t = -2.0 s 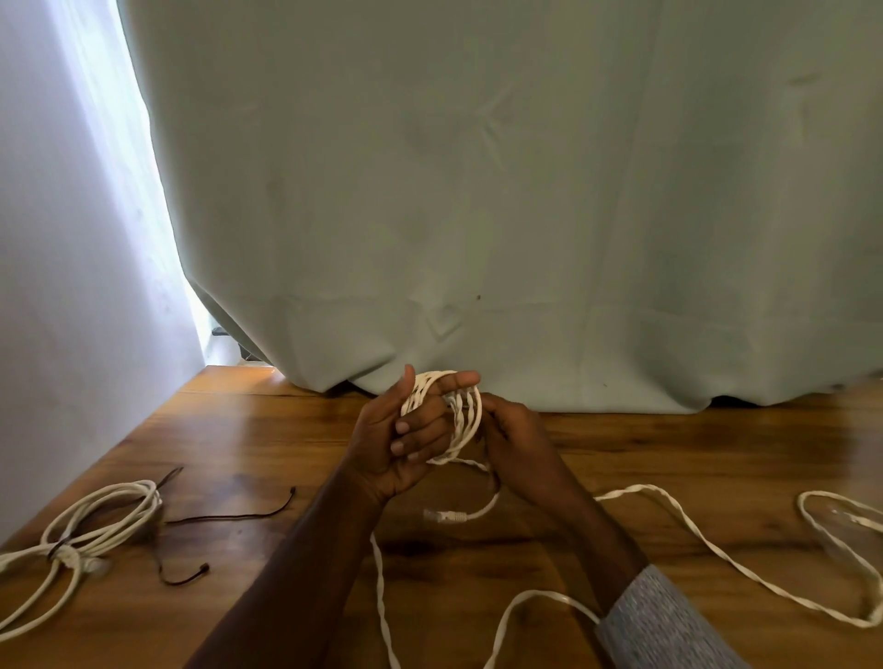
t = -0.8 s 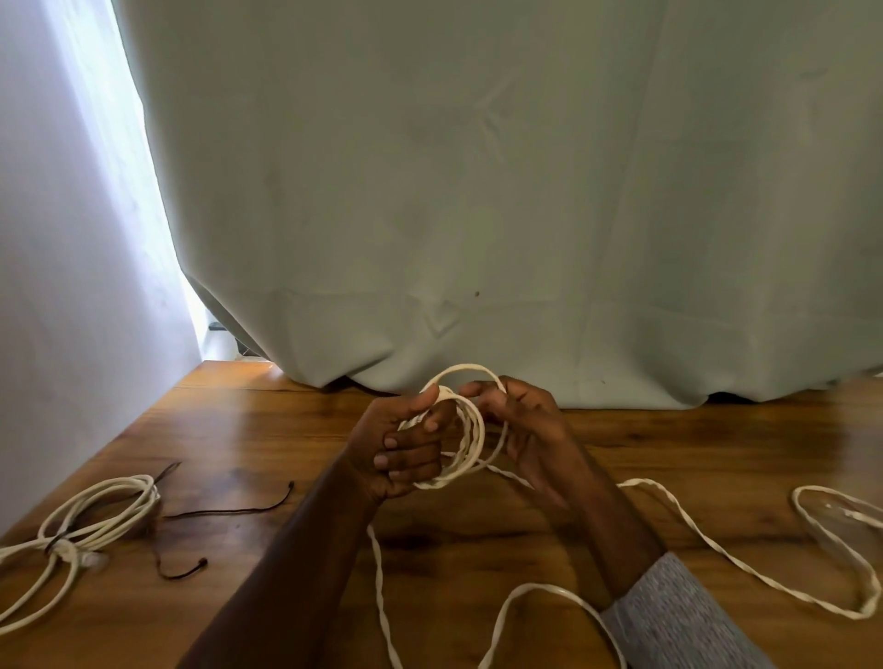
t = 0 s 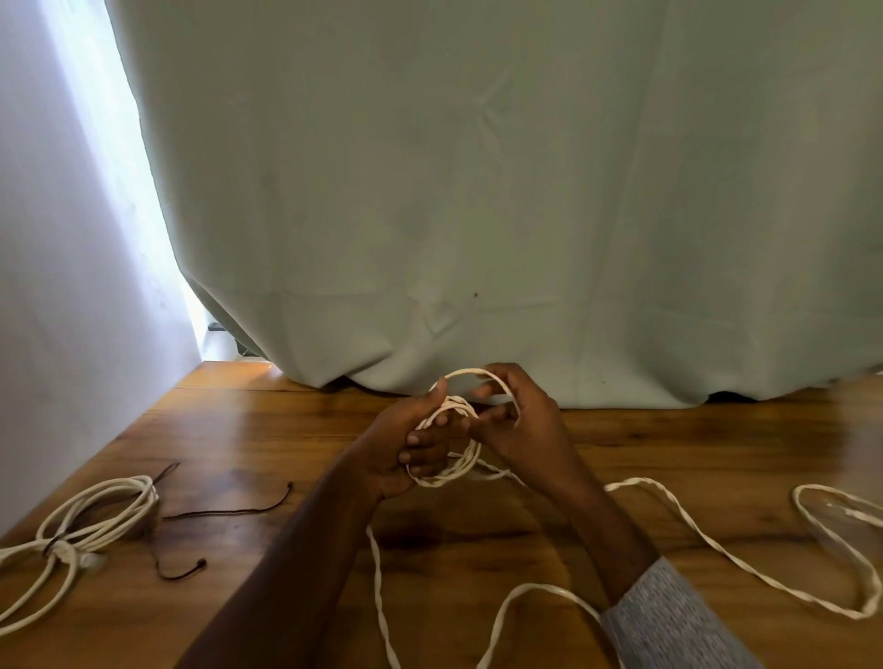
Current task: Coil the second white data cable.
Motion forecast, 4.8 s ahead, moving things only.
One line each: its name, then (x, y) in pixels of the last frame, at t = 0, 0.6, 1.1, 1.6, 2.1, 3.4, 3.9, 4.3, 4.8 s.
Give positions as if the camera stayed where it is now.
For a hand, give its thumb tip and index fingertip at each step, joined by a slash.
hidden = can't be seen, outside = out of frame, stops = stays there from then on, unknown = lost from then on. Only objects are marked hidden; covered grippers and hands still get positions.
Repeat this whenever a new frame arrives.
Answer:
white data cable with clear plugs: (462, 444) (461, 438) (485, 438) (479, 442) (455, 398) (442, 381) (485, 413) (482, 445) (480, 410)
left hand: (444, 382)/(453, 424) (452, 388)/(463, 419) (461, 391)/(465, 426) (457, 397)/(459, 430) (408, 357)/(435, 378) (450, 390)/(461, 388) (478, 399)/(495, 434) (475, 404)/(481, 442) (483, 377)/(506, 423)
right hand: (461, 419)/(475, 379) (469, 403)/(491, 401) (528, 363)/(514, 393) (531, 362)/(512, 381) (481, 414)/(455, 419) (450, 415)/(443, 436) (497, 387)/(484, 415) (486, 390)/(495, 374) (524, 371)/(494, 412)

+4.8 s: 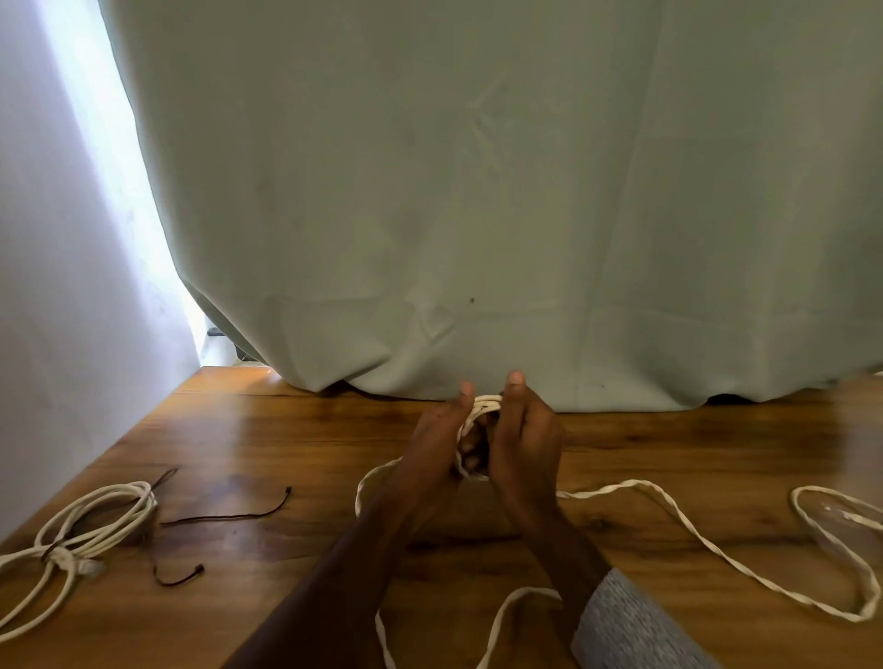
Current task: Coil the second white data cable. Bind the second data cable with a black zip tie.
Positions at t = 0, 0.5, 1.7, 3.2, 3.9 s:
white data cable with clear plugs: (477, 414) (472, 412) (429, 439) (312, 437) (370, 424)
black zip tie: (229, 519) (229, 519) (229, 519) (363, 410) (385, 432)
left hand: (480, 381)/(504, 427) (480, 418)/(499, 417) (402, 405)/(436, 436) (256, 421)/(284, 426) (325, 409)/(345, 412)
right hand: (521, 375)/(491, 416) (504, 373)/(481, 398) (474, 388)/(449, 421) (409, 430)/(407, 442) (425, 444)/(428, 441)

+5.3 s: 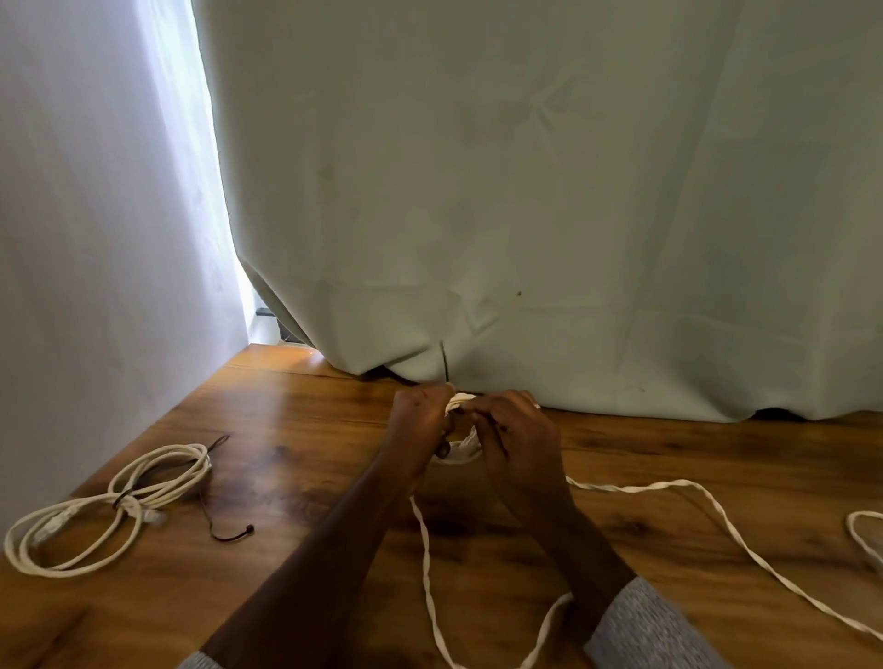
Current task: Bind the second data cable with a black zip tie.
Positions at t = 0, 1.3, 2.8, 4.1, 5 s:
white data cable with clear plugs: (464, 428) (490, 465) (495, 463) (489, 474) (494, 460)
black zip tie: (448, 379) (501, 433) (493, 435) (494, 444) (497, 416)
left hand: (450, 390)/(461, 412) (500, 415)/(504, 428) (498, 412)/(514, 428) (496, 422)/(490, 452) (479, 401)/(477, 426)
right hand: (479, 409)/(465, 399) (502, 403)/(502, 395) (507, 414)/(508, 403) (501, 414)/(495, 416) (514, 395)/(510, 401)

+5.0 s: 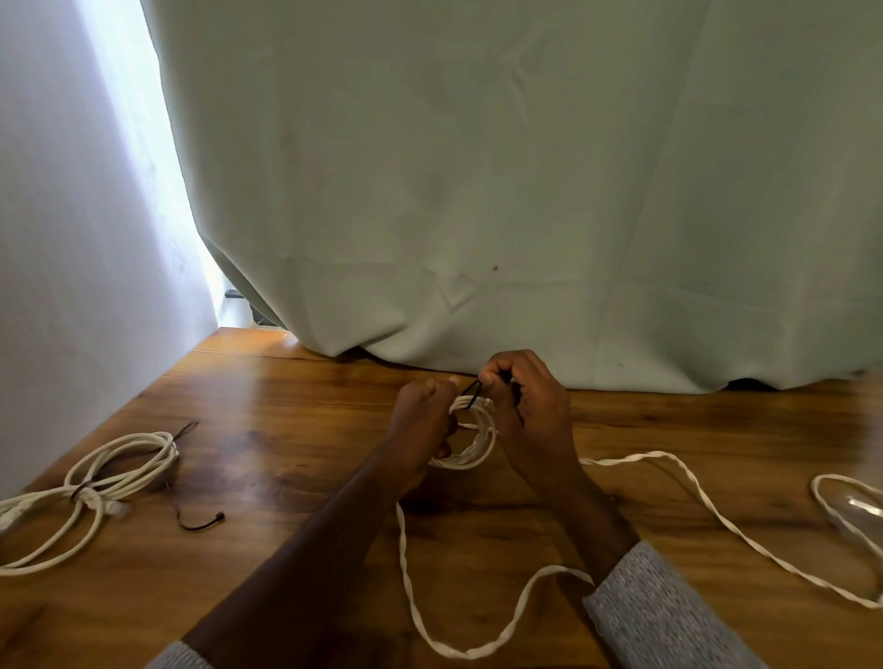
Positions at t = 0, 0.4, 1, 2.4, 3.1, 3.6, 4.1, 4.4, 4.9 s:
white data cable with clear plugs: (472, 437) (469, 437) (480, 452) (465, 436) (472, 426) (471, 428) (405, 422) (314, 442) (228, 448)
black zip tie: (473, 393) (475, 389) (499, 390) (480, 374) (500, 358) (500, 357) (395, 344) (299, 374) (217, 393)
left hand: (456, 379)/(454, 404) (453, 382)/(452, 406) (489, 400)/(502, 393) (452, 372)/(464, 396) (473, 391)/(477, 384) (476, 392)/(478, 388) (392, 376)/(395, 378) (299, 402)/(305, 401) (184, 406)/(189, 408)
right hand: (490, 371)/(486, 377) (498, 364)/(494, 372) (519, 356)/(512, 366) (476, 371)/(472, 388) (495, 364)/(488, 374) (497, 364)/(490, 376) (419, 395)/(440, 384) (336, 401)/(342, 399) (249, 406)/(264, 409)

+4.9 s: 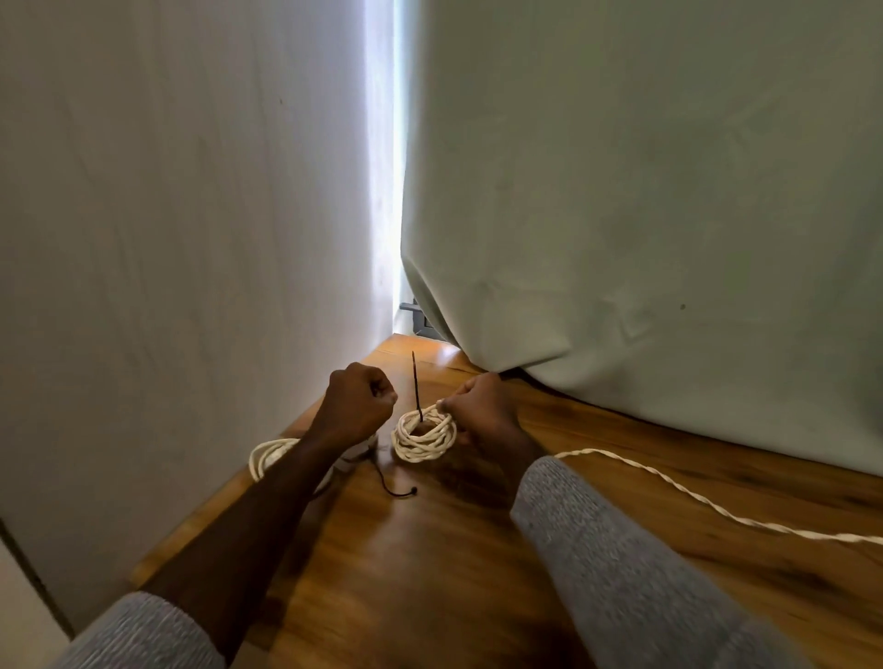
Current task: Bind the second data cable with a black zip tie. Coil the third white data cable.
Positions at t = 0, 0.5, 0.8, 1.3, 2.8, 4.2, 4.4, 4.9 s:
twisted white data cable: (662, 476) (662, 476) (662, 476) (662, 476) (728, 492) (675, 579) (647, 577) (622, 562)
left hand: (391, 395)/(394, 397) (435, 394)/(439, 400) (534, 428)/(520, 440) (638, 534)/(639, 540) (672, 365)/(728, 360) (694, 444)/(711, 491) (672, 414)/(698, 459) (637, 375)/(695, 399)
right hand: (435, 405)/(447, 409) (468, 398)/(476, 409) (544, 448)/(552, 457) (770, 596)/(743, 590) (672, 426)/(658, 416) (706, 437)/(697, 425) (689, 444)/(666, 413) (663, 467)/(665, 433)

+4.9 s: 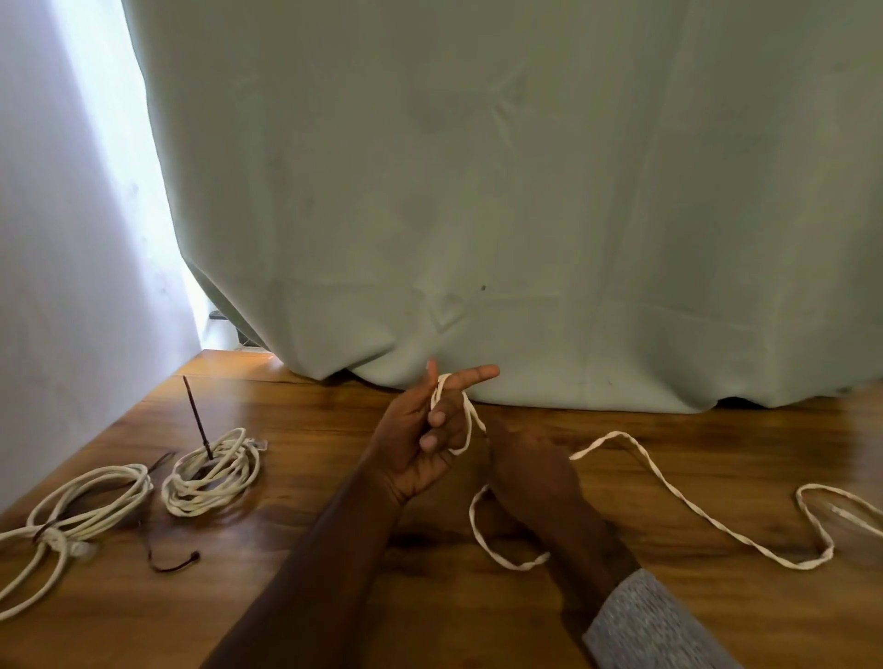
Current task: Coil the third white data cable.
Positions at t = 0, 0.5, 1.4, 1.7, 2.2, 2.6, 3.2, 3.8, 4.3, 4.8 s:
twisted white data cable: (480, 538) (449, 534) (521, 558) (480, 467) (486, 441) (540, 377) (497, 361) (496, 330) (510, 403) (495, 446)
left hand: (439, 364)/(498, 378) (395, 350)/(433, 348) (479, 394)/(475, 395) (471, 396)/(473, 420) (450, 388)/(452, 421) (481, 406)/(474, 445) (482, 411)/(483, 447) (476, 404)/(469, 438) (520, 417)/(496, 456) (486, 384)/(546, 426)
right hand: (484, 448)/(485, 413) (459, 463)/(450, 456) (491, 462)/(483, 470) (546, 380)/(504, 407) (429, 504)/(434, 496) (570, 392)/(562, 409) (482, 418)/(496, 417) (510, 420)/(510, 375) (536, 410)/(516, 412) (523, 399)/(517, 430)

